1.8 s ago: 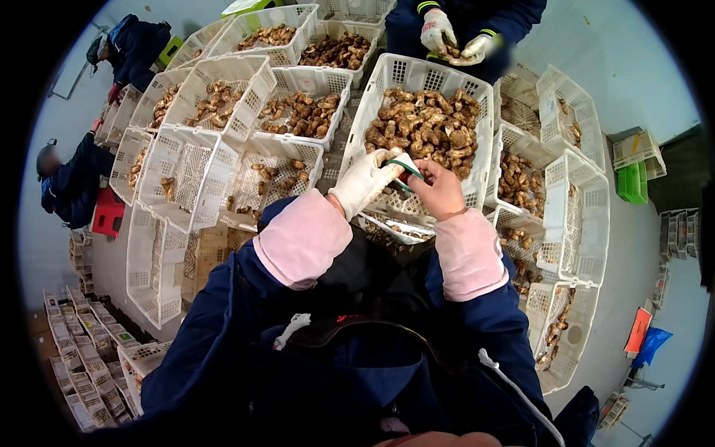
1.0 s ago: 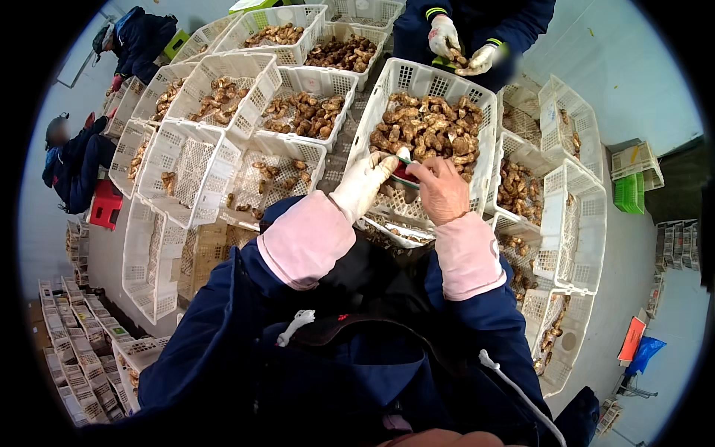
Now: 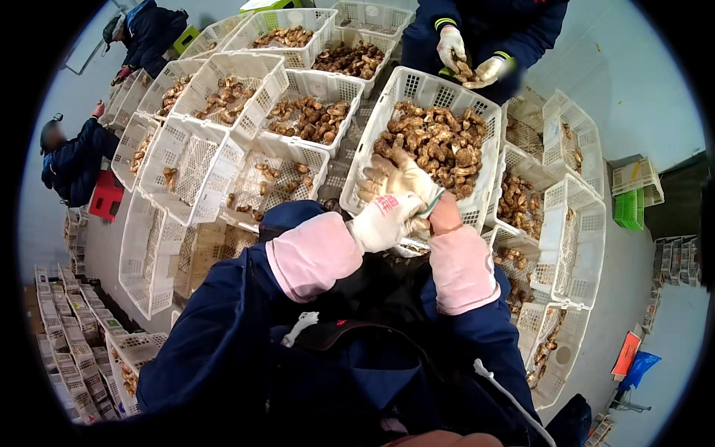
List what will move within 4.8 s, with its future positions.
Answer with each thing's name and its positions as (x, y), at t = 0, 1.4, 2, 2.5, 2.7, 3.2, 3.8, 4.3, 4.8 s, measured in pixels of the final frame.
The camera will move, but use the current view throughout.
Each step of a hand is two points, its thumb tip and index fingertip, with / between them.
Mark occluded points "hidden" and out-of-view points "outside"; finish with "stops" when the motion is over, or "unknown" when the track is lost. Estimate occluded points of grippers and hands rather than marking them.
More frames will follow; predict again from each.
brown matsutake mushroom: hidden hidden hidden hidden (410, 139) (426, 161) (427, 150) (425, 166) (415, 167)
left hand: (418, 223)/(416, 211) (424, 261)/(410, 248) (422, 214)/(414, 203) (369, 112)/(371, 113) (390, 128)/(394, 134) (420, 169)/(422, 154) (412, 148)/(420, 151) (414, 156)/(410, 174) (416, 160)/(413, 145)
right hand: (399, 162)/(383, 160) (396, 180)/(385, 177) (391, 180)/(397, 173) (402, 157)/(411, 149) (417, 142)/(418, 126) (425, 173)/(446, 139) (422, 166)/(437, 137) (436, 163)/(432, 160) (413, 179)/(422, 163)

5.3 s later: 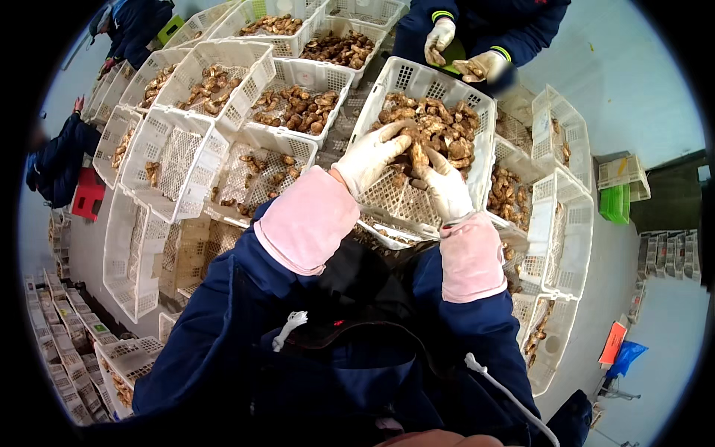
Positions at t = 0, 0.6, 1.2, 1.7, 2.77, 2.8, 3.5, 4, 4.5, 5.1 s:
brown matsutake mushroom: (418, 154) (533, 254) (499, 291) hidden hidden hidden hidden hidden hidden hidden
brown matsutake mushroom: hidden hidden hidden hidden hidden hidden (412, 150) (469, 177) (465, 174) (489, 170)
left hand: (410, 137)/(416, 125) (439, 146)/(440, 139) (416, 154)/(420, 151) (422, 145)/(427, 144) (327, 90)/(336, 83) (331, 92)/(340, 85) (381, 103)/(391, 97) (434, 148)/(446, 146) (458, 169)/(457, 161) (464, 171)/(467, 153)
right hand: (420, 164)/(423, 147) (532, 264)/(529, 252) (496, 300)/(500, 282) (471, 302)/(471, 296) (469, 182)/(473, 167) (450, 173)/(454, 157) (423, 144)/(408, 148) (462, 193)/(457, 184) (466, 193)/(481, 162) (498, 189)/(500, 176)

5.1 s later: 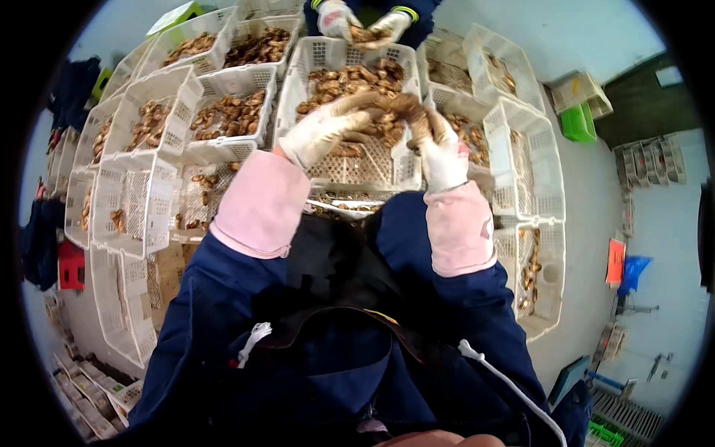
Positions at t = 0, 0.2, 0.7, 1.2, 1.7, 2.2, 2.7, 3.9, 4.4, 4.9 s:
brown matsutake mushroom: (400, 106) (495, 150) (465, 312) hidden hidden hidden hidden hidden hidden hidden
left hand: (366, 113)/(373, 98) (338, 107)/(350, 99) (326, 110)/(337, 106) (318, 109)/(329, 104) (239, 86)/(249, 77) (245, 84)/(254, 77) (244, 84)/(254, 74) (251, 82)/(262, 73) (254, 83)/(264, 75) (257, 82)/(268, 74)
right hand: (417, 122)/(417, 110) (499, 165)/(482, 168) (465, 308)/(458, 310) (463, 281)/(469, 281) (362, 138)/(365, 117) (357, 139)/(348, 115) (352, 119)/(349, 106) (360, 165)/(357, 156) (375, 175)/(381, 170) (353, 178)/(362, 163)

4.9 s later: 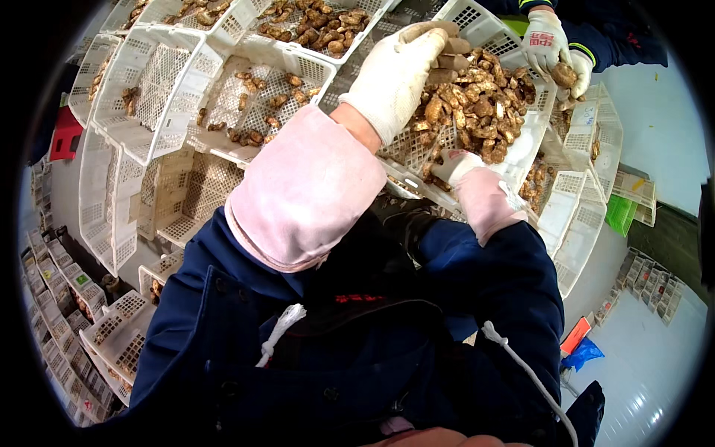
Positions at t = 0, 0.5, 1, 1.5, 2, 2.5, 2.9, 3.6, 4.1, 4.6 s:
brown matsutake mushroom: hidden hidden hidden hidden hidden hidden hidden (479, 105) (496, 126) (510, 122)
left hand: (438, 34)/(452, 32) (428, 32)/(443, 28) (456, 31)/(468, 28) (460, 39)/(471, 43) (453, 47)/(462, 44) (451, 44)/(461, 42) (444, 36)/(454, 31) (450, 54)/(453, 54) (501, 113)/(505, 100) (507, 94)/(522, 101)
right hand: (431, 167)/(443, 154) (428, 165)/(432, 161) (473, 146)/(476, 131) (493, 310)/(500, 307) (530, 242)/(540, 229) (424, 143)/(416, 116) (453, 135)/(448, 116) (491, 99)/(479, 90) (524, 135)/(510, 115) (526, 151)/(500, 152)

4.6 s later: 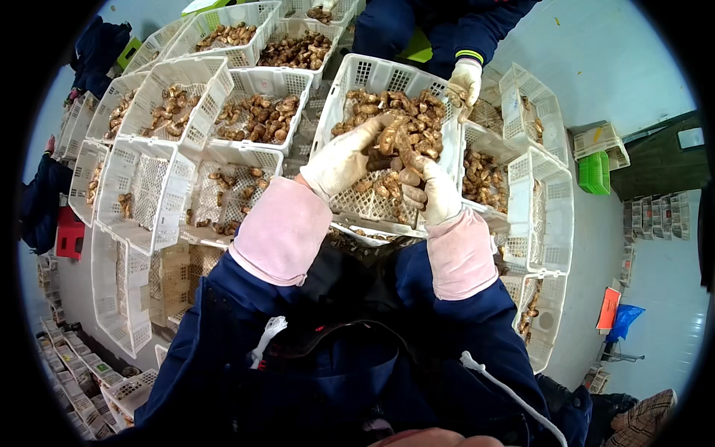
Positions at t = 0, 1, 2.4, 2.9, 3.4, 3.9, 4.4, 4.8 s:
brown matsutake mushroom: (390, 137) (386, 161) hidden hidden hidden hidden hidden hidden
left hand: (371, 119)/(395, 117) (388, 147)/(394, 146) (314, 99)/(327, 96) (310, 98)/(319, 94) (325, 100)/(333, 99) (378, 135)/(386, 143) (378, 146)/(380, 131) (376, 144)/(386, 133)
right hand: (416, 153)/(396, 165) (383, 167)/(381, 161) (377, 209)/(383, 199) (368, 148)/(363, 126) (389, 172)/(392, 162) (392, 133)/(392, 108) (395, 129)/(396, 109) (375, 130)/(386, 101)

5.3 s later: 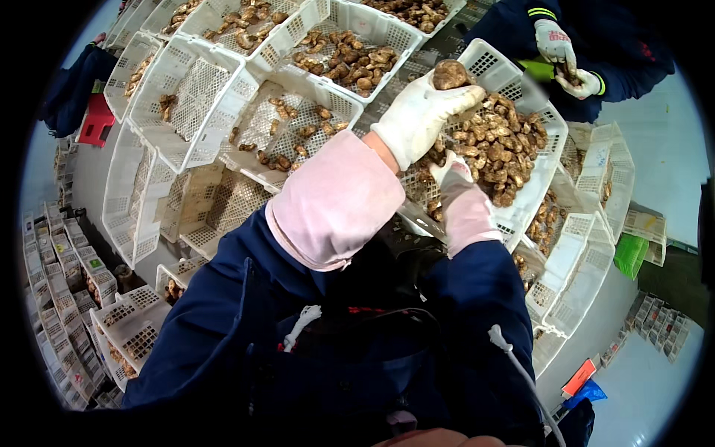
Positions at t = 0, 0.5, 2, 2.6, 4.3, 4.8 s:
large round-capped matsutake mushroom: (450, 76) (475, 133) (471, 112) (469, 111) (456, 133) (481, 121)
brown matsutake mushroom: (439, 152) (493, 167) hidden hidden hidden hidden
left hand: (480, 94)/(478, 81) (488, 157)/(488, 131) (491, 126)/(490, 128) (491, 132)/(489, 134) (492, 160)/(491, 156) (501, 139)/(502, 140)
right hand: (437, 160)/(451, 151) (514, 158)/(485, 153) (539, 214)/(544, 203) (502, 176)/(520, 149) (491, 346)/(500, 343) (495, 203)/(504, 186)

